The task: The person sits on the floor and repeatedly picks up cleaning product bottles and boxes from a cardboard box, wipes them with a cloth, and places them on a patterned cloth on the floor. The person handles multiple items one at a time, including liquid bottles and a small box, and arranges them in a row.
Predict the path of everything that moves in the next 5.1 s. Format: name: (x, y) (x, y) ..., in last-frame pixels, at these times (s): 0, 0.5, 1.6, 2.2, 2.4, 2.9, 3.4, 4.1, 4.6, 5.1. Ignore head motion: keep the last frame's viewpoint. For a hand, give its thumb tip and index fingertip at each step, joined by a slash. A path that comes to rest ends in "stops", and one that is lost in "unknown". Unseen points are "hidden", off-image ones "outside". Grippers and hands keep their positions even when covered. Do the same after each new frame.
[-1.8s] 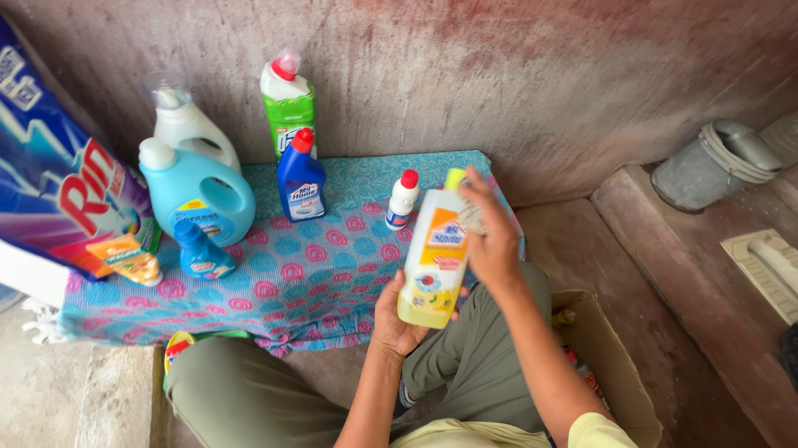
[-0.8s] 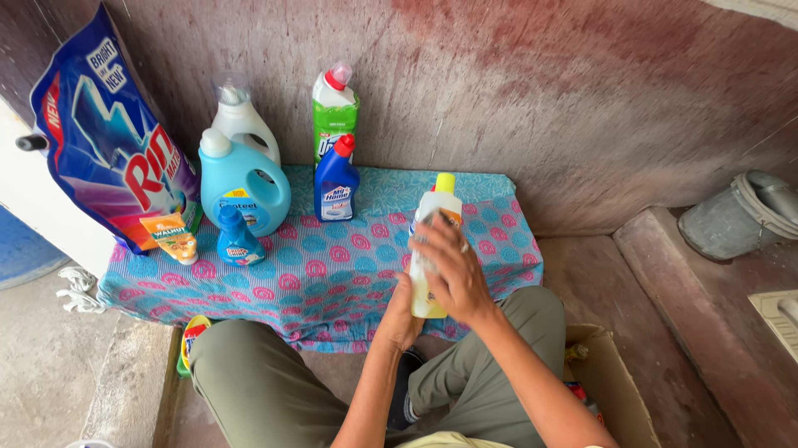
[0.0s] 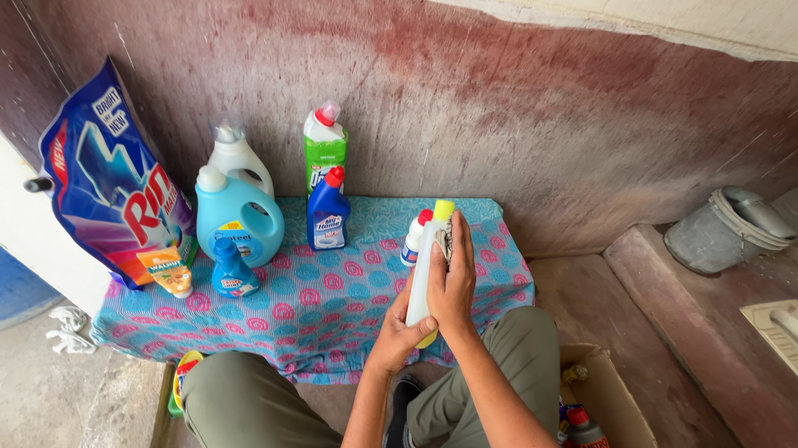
yellow-capped My Home cleaner bottle: (429, 274) (429, 292) (377, 268) (378, 280) (364, 280) (393, 286) (359, 286) (394, 296) (355, 285) (296, 293)
small grey patterned wiping rag: (445, 243) (462, 235) (394, 333) (393, 287) (405, 329) (397, 328) (388, 326) (406, 258) (406, 317) (418, 279)
left hand: (436, 322)/(423, 267) (390, 306)/(445, 297) (365, 286)/(380, 259) (369, 294)/(386, 277) (341, 292)/(354, 271) (371, 290)/(393, 280) (344, 295)/(374, 275) (378, 308)/(407, 299) (371, 289)/(354, 281) (315, 296)/(298, 291)
right hand: (438, 246)/(457, 214) (446, 245)/(439, 211) (385, 335)/(403, 286) (378, 285)/(391, 241) (392, 325)/(408, 285) (387, 292)/(407, 250) (376, 322)/(381, 279) (391, 254)/(395, 222) (391, 315)/(396, 291) (439, 265)/(450, 268)

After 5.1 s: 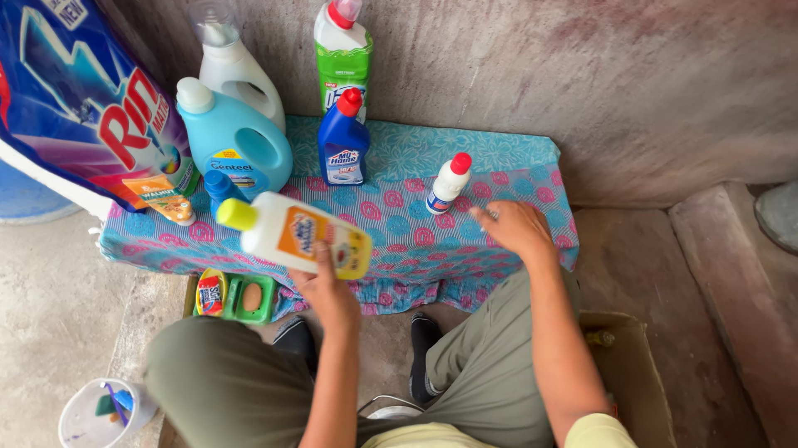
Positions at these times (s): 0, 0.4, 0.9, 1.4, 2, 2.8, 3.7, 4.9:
yellow-capped My Home cleaner bottle: (299, 236) (253, 247) (263, 243) (256, 245) (275, 239) (374, 247) (418, 115) (412, 105)
small grey patterned wiping rag: (446, 232) (460, 202) (405, 198) (363, 212) (365, 210) (417, 219) (433, 142) (428, 145)
small white bottle with red cap: (448, 183) (440, 177) (385, 173) (339, 185) (348, 187) (338, 195) stops
left hand: (320, 244)/(304, 233) (277, 252)/(260, 245) (286, 250)/(271, 245) (278, 254)/(259, 252) (294, 250)/(278, 243) (378, 270)/(368, 240) (408, 154)/(382, 126) (407, 163)/(378, 126)
right hand: (474, 218)/(487, 222) (436, 215)/(456, 182) (381, 204)/(390, 181) (342, 221)/(350, 194) (344, 224)/(356, 191) (403, 237)/(402, 231) (416, 147)/(419, 127) (414, 149)/(419, 135)

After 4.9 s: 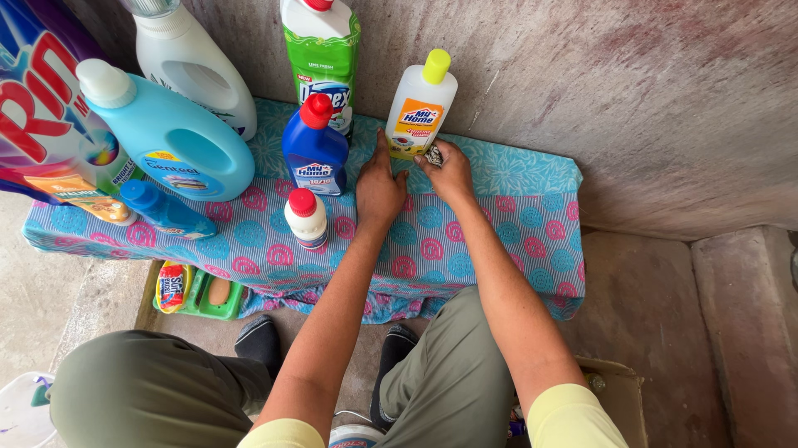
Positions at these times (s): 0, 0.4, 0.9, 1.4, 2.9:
small grey patterned wiping rag: (434, 156) (432, 157) (471, 151) (639, 238) (585, 377)
left hand: (405, 176)/(375, 128) (404, 175)/(375, 128) (404, 176)/(371, 132) (592, 254)/(579, 213) (589, 369)/(587, 365)
right hand: (416, 159)/(424, 142) (416, 159)/(423, 144) (457, 158)/(463, 141) (670, 231)/(668, 215) (594, 388)/(603, 371)

